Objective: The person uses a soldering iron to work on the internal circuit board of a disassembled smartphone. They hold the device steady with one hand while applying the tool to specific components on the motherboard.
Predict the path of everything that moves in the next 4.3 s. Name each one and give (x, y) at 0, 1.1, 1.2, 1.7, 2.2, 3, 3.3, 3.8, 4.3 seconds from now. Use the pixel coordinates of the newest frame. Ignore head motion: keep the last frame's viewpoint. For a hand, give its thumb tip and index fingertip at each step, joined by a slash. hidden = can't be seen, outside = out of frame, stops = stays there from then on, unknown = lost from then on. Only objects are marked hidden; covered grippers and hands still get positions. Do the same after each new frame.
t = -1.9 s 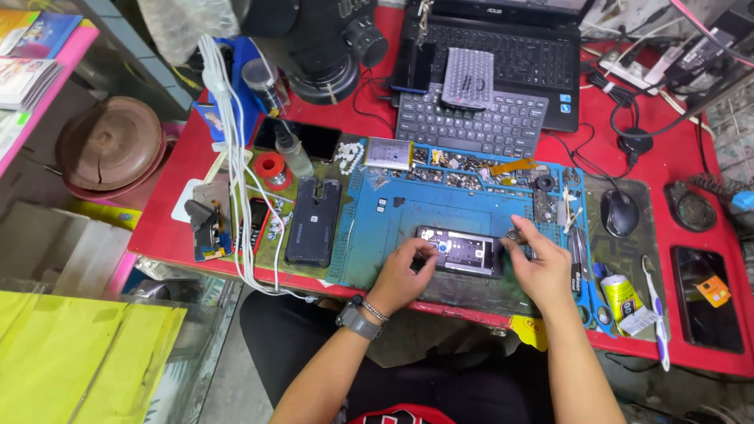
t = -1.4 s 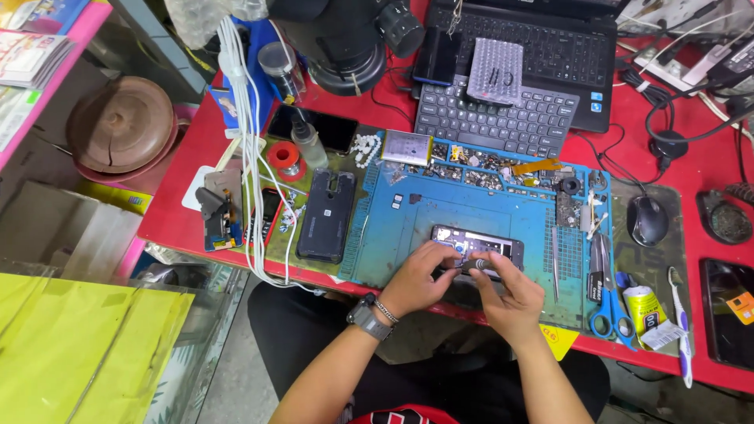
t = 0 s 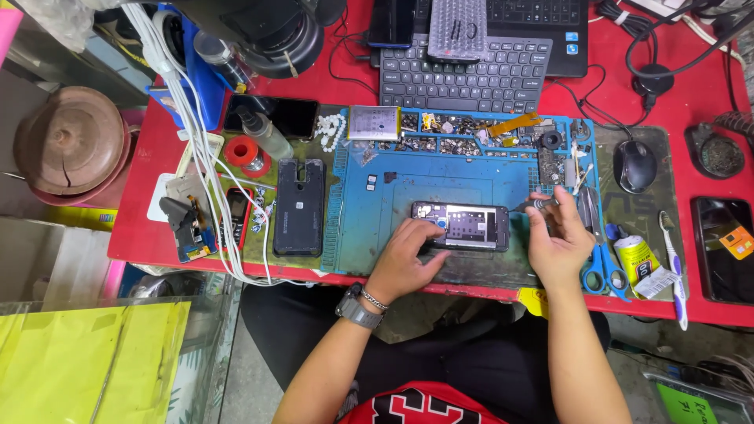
small gray precision screwdriver: (537, 206) (544, 200) (544, 201) (544, 202) (543, 203) (522, 204) (526, 205) (531, 203) (453, 239)
left hand: (449, 252)/(444, 233) (446, 251)/(442, 242) (446, 250)/(442, 241) (446, 250)/(442, 243) (446, 250)/(442, 244) (386, 221)/(386, 206) (383, 213)/(384, 212) (404, 227)/(409, 222) (429, 247)/(435, 240)
right hand: (530, 210)/(556, 188) (543, 204)/(580, 181) (542, 204)/(580, 180) (543, 205)/(582, 182) (543, 206)/(581, 183) (518, 206)/(517, 188) (520, 206)/(526, 187) (518, 202)/(532, 184) (449, 247)/(464, 228)

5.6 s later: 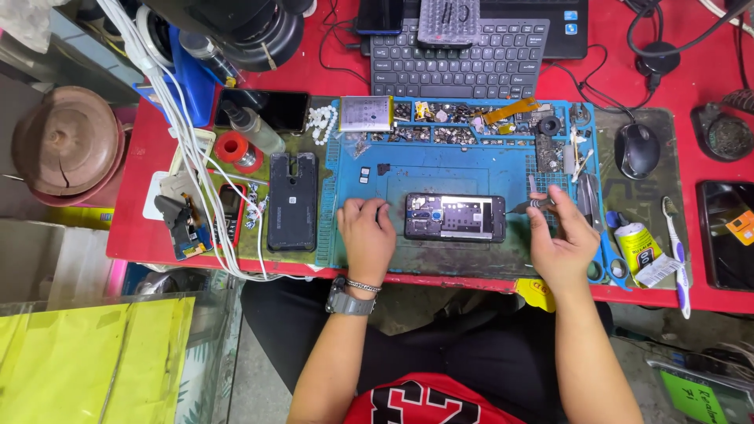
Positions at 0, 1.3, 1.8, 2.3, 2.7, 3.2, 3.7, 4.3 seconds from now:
small gray precision screwdriver: (537, 205) (524, 202) (525, 203) (453, 232) (450, 233) (525, 207) (521, 206) (514, 206)
left hand: (385, 207)/(384, 207) (378, 202)/(376, 204) (424, 242)/(431, 239) (429, 242)/(434, 233) (429, 240)/(432, 231) (436, 248)/(436, 232) (438, 246)/(438, 232) (375, 198)/(378, 194)
right hand: (531, 209)/(551, 187) (516, 209)/(525, 187) (516, 204)/(527, 184) (455, 240)/(473, 213) (449, 240)/(464, 215) (520, 214)/(545, 189) (516, 210)/(534, 189) (505, 213)/(514, 196)

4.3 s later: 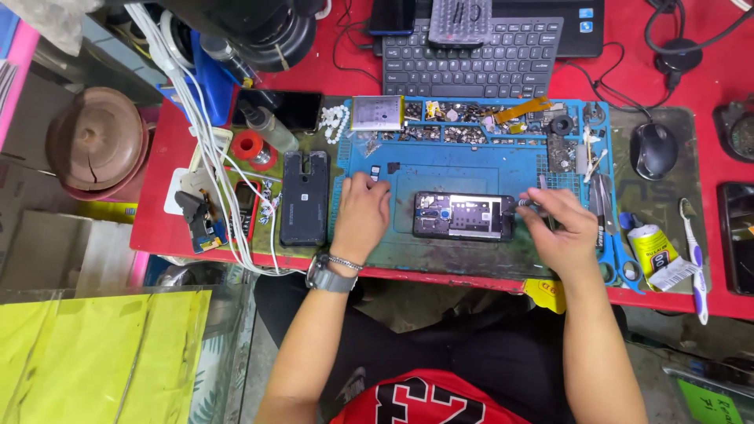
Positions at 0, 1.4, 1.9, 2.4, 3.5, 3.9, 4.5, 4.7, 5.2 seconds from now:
small gray precision screwdriver: (524, 203) (510, 200) (513, 200) (459, 234) (450, 231) (481, 225) (532, 219) (528, 218) (523, 215)
left hand: (386, 193)/(389, 190) (436, 231)/(429, 227) (429, 229)/(430, 226) (436, 238)/(428, 235) (436, 235)/(432, 233) (443, 247)/(435, 223) (439, 241)/(435, 219) stops
right hand: (515, 209)/(525, 192) (508, 203)/(505, 185) (513, 205)/(511, 183) (459, 246)/(474, 222) (447, 237)/(456, 218) (481, 233)/(496, 213) (529, 226)/(548, 206) (527, 226)/(541, 205) (522, 220)/(531, 203)

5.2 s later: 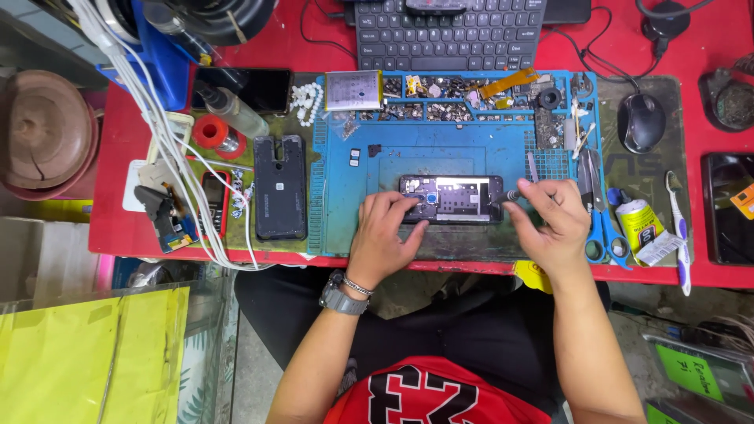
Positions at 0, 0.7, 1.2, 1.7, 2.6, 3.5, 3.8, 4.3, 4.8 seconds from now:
small gray precision screwdriver: (512, 197) (506, 197) (508, 193) (506, 195) (512, 195) (508, 194) (435, 215) stops
left hand: (424, 224)/(416, 203) (373, 178)/(370, 177) (366, 175)/(365, 178) (400, 201)/(400, 186) (405, 215)/(412, 202) (407, 215)/(415, 206) (410, 219)/(415, 205) stops
right hand: (512, 202)/(521, 184) (504, 205)/(505, 185) (504, 200)/(507, 181) (500, 200)/(508, 184) (508, 203)/(524, 179) (499, 200)/(519, 175) (436, 226)/(454, 204) (428, 224)/(444, 204) (427, 222)/(443, 202)

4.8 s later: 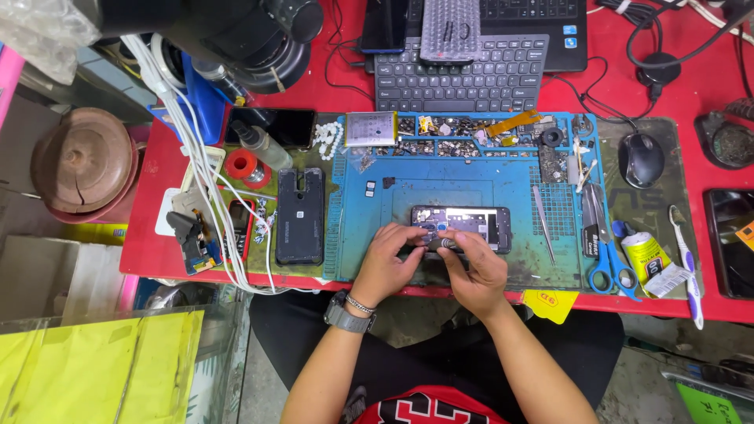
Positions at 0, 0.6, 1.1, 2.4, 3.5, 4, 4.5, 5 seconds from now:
small gray precision screwdriver: (443, 243) (540, 227) (531, 228) (533, 223) (456, 247) (537, 245) (531, 249) (520, 251)
left hand: (422, 249)/(427, 233) (391, 217)/(390, 213) (385, 221)/(384, 211) (429, 251)/(436, 243) (434, 255)/(440, 248) (443, 260)/(441, 245) stops
right hand: (437, 249)/(452, 231) (537, 232)/(561, 210) (529, 232)/(540, 213) (521, 226)/(538, 208) (452, 253)/(465, 233) (536, 253)/(563, 230) (529, 255)/(551, 235) (524, 256)/(527, 242)

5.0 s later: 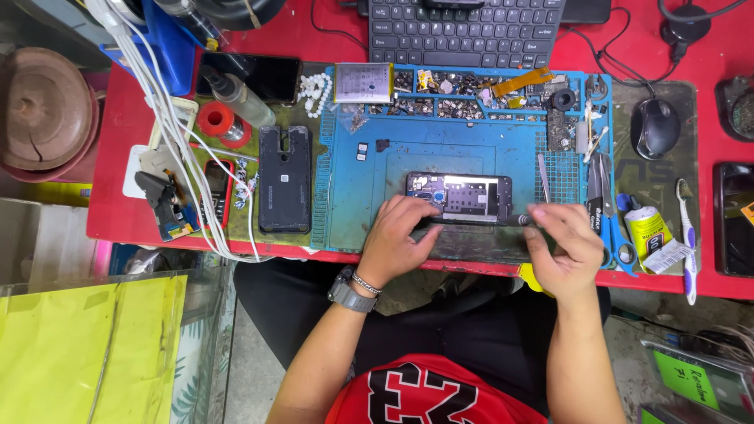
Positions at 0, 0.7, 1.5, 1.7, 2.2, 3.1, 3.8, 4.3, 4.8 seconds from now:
small gray precision screwdriver: (522, 220) (511, 223) (517, 218) (515, 217) (514, 218) (470, 223) (459, 220) (544, 223) (540, 222)
left hand: (439, 227)/(439, 215) (377, 171)/(374, 173) (428, 213)/(434, 207) (428, 213)/(434, 208) (429, 213)/(432, 209) (431, 219)/(438, 213) (438, 228)/(442, 212) stops
right hand: (525, 225)/(531, 211) (509, 225)/(512, 211) (510, 228)/(521, 208) (510, 223)/(518, 204) (508, 226)/(519, 207) (467, 233)/(495, 213) (454, 227)/(471, 210) (538, 230)/(573, 208) (535, 229)/(565, 208)

